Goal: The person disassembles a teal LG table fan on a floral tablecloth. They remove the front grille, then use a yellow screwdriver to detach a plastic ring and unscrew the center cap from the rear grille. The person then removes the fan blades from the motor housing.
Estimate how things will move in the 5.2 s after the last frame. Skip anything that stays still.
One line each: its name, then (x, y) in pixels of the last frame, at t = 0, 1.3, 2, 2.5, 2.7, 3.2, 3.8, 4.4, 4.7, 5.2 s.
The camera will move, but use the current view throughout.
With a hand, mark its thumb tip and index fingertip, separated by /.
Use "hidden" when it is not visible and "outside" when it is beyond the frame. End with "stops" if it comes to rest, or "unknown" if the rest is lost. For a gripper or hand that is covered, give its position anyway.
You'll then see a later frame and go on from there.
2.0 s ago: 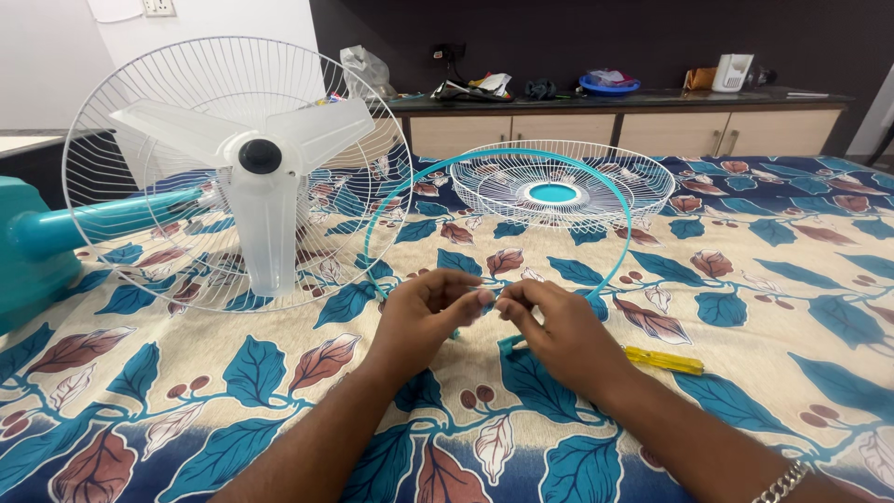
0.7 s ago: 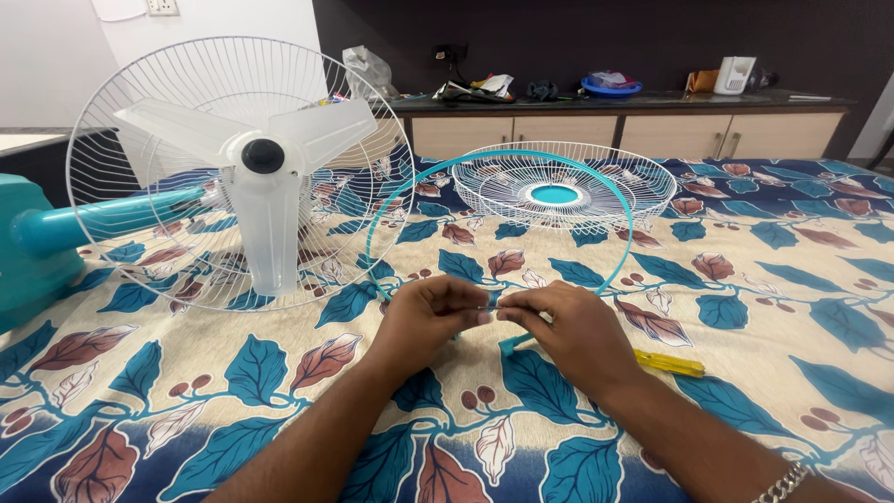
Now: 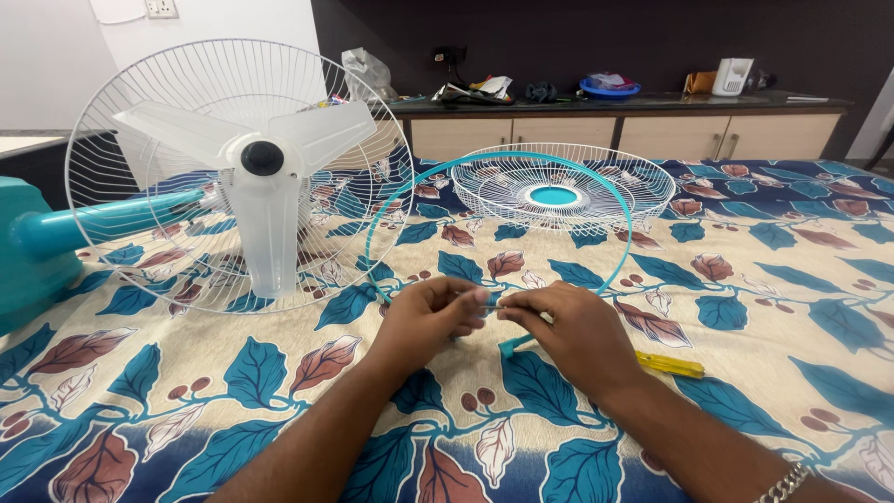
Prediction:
long metal screw: (493, 307) (494, 307) (495, 307) (494, 308) (493, 308) (495, 308) (494, 306) (496, 306) (492, 313) (576, 265)
left hand: (481, 308)/(479, 299) (482, 305)/(484, 295) (486, 306)/(481, 286) (482, 308)/(476, 277) (482, 303)/(477, 285) (487, 309)/(478, 276) (483, 308)/(466, 275) (484, 306)/(470, 274) (483, 304)/(470, 279) (485, 301)/(475, 287)
right hand: (506, 318)/(506, 307) (505, 319)/(508, 303) (506, 319)/(506, 305) (506, 320)/(507, 307) (505, 319)/(506, 305) (506, 319)/(505, 304) (505, 320)/(506, 304) (505, 320)/(506, 306) (504, 321)/(505, 307) (583, 274)/(588, 267)

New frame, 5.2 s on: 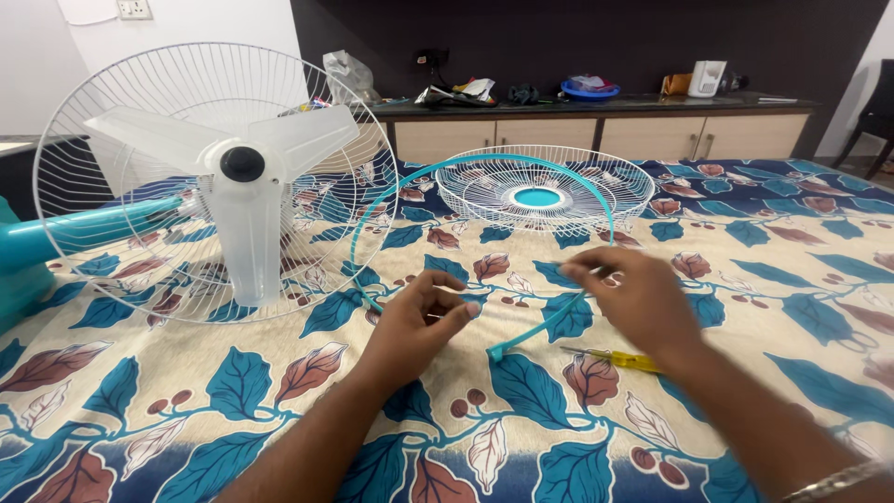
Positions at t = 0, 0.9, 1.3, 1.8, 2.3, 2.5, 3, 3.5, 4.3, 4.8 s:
long metal screw: (560, 268) (744, 326) (557, 330) (521, 299) (544, 298) (555, 299) (586, 299) (743, 315) (752, 334) (752, 334)
left hand: (471, 307)/(462, 292) (522, 356)/(508, 329) (530, 309)/(539, 334) (508, 308)/(517, 299) (523, 294)/(520, 271) (542, 299)/(539, 288) (567, 302)/(556, 267) (447, 307)/(446, 285) (413, 335)/(420, 326) (471, 329)/(480, 306)
right hand: (567, 278)/(572, 270) (753, 339)/(755, 336) (571, 339)/(564, 318) (531, 314)/(532, 303) (555, 313)/(552, 294) (563, 311)/(559, 293) (593, 312)/(586, 294) (747, 325)/(761, 318) (516, 357)/(505, 338) (484, 338)/(489, 321)

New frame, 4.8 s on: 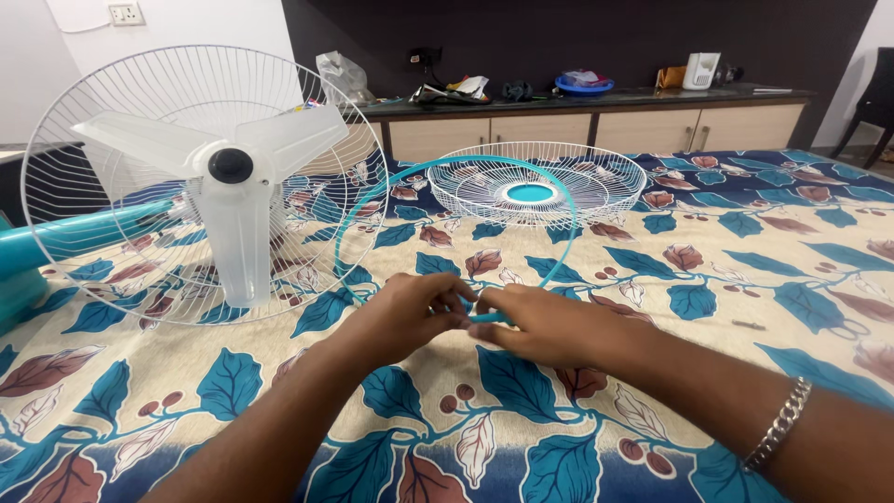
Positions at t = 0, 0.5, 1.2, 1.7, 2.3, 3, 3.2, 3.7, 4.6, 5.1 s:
teal plastic ring: (457, 238) (499, 190) (831, 62) (797, 198) (800, 216) stops
long metal screw: (749, 326) (749, 326) (749, 326) (749, 326) (729, 308) (858, 291) (846, 286) hidden hidden hidden
yellow screwdriver: (612, 348) (612, 348) (612, 348) (612, 348) (612, 348) (612, 348) (612, 348) (612, 348) (612, 348) (681, 367)
white wire front grille: (535, 183) (535, 183) (535, 183) (535, 183) (535, 183) (535, 183) (535, 183) (536, 169) (515, 193) (529, 245)
teal round center cap: (529, 193) (529, 193) (529, 193) (529, 193) (529, 193) (529, 193) (529, 193) (532, 181) (511, 208) (520, 253)
left hand: (464, 321)/(472, 298) (489, 261)/(470, 234) (531, 263)/(522, 239) (553, 265)/(546, 238) (599, 244)/(592, 221) (571, 232)/(564, 213) (551, 230)/(545, 211) (525, 237)/(511, 203) (514, 249)/(514, 238) (530, 341)/(532, 326)
right hand: (477, 330)/(482, 314) (593, 244)/(594, 237) (846, 137)/(864, 152) (794, 239)/(806, 247) (725, 319)/(737, 319) (862, 293)/(871, 296) (858, 291)/(867, 295) (847, 288)/(853, 296) (648, 296)/(669, 302) (654, 337)/(647, 341)

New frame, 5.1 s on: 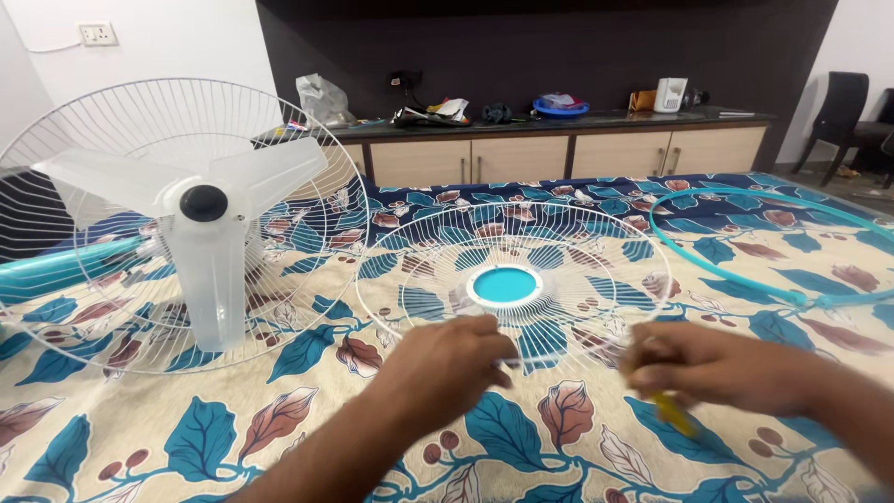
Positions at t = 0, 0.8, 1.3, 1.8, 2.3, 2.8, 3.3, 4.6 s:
yellow screwdriver: (668, 405) (577, 293) (529, 265) (484, 258) (471, 248) (459, 253) stops
white wire front grille: (511, 281) (516, 328) (497, 316) (471, 339) stops
teal round center cap: (504, 285) (506, 323) (490, 299) (467, 324) stops
left hand: (513, 382)/(516, 366) (362, 294)/(387, 325) (307, 294)/(346, 276) (271, 302)/(320, 281) (259, 307)/(301, 262) stops
right hand: (640, 374)/(633, 377) (559, 309)/(566, 313) (545, 277)/(550, 272) (479, 242)/(505, 238) (457, 244)/(485, 220) (439, 259)/(463, 225) (424, 249)/(450, 227) (436, 248)/(452, 232)

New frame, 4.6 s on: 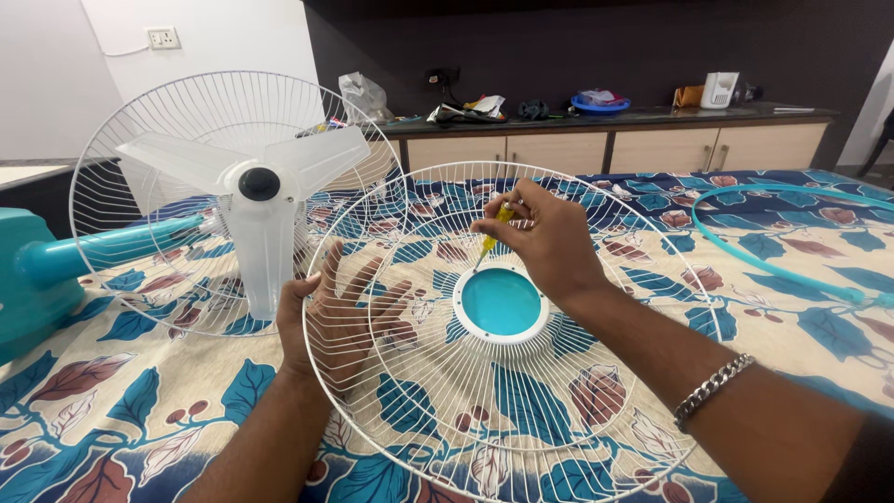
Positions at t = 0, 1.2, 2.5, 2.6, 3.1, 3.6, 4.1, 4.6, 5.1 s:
yellow screwdriver: (493, 235) (484, 234) (482, 244) (482, 246) (485, 254) (488, 260) (488, 254) (491, 253) (491, 261)
left hand: (313, 276)/(348, 239) (315, 273)/(350, 237) (321, 276)/(354, 248) (324, 279)/(352, 254) (313, 256)/(301, 236) (485, 261)/(490, 235) (489, 268)/(489, 228) (498, 257)/(484, 198) (500, 261)/(488, 193)
right hand: (477, 226)/(493, 211) (465, 223)/(481, 199) (477, 234)/(478, 224) (476, 235)/(477, 228) (481, 227)/(484, 224) (483, 223)/(489, 230) (488, 232)/(492, 236) (489, 222)/(499, 212) (488, 232)/(499, 227)

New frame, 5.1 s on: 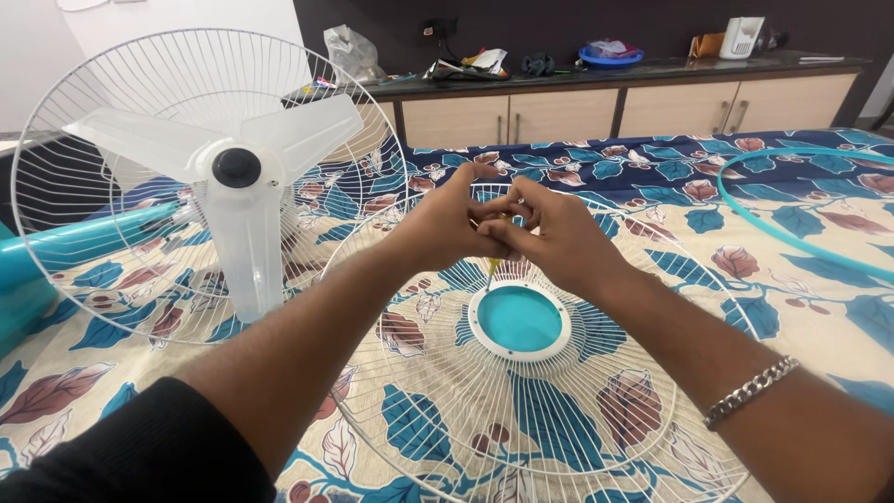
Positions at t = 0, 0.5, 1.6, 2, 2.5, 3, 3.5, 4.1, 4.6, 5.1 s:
yellow screwdriver: (494, 256) (497, 251) (484, 244) (513, 235) (510, 273) (486, 261) (487, 268) (528, 277) (519, 311) (616, 198)
white wire front grille: (531, 338) (531, 338) (531, 338) (531, 338) (537, 359) (533, 354) (527, 355) (526, 353) (527, 351) (527, 322)
teal round center cap: (520, 319) (520, 319) (520, 319) (520, 319) (528, 341) (523, 333) (517, 333) (513, 333) stops
left hand: (504, 256)/(490, 173) (502, 257)/(489, 179) (514, 278)/(497, 224) (492, 275)/(475, 219) (341, 300)/(363, 305) (328, 297)/(346, 264) (328, 302)/(360, 284) (325, 301)/(338, 282) (326, 299)/(341, 278) (311, 295)/(331, 275)
right hand: (491, 223)/(503, 216) (491, 223)/(500, 216) (485, 234)/(504, 217) (506, 214)/(511, 207) (500, 308)/(504, 277) (486, 286)/(496, 264) (491, 286)/(488, 279) (519, 252)/(528, 298) (502, 303)/(496, 302) (573, 215)/(578, 223)

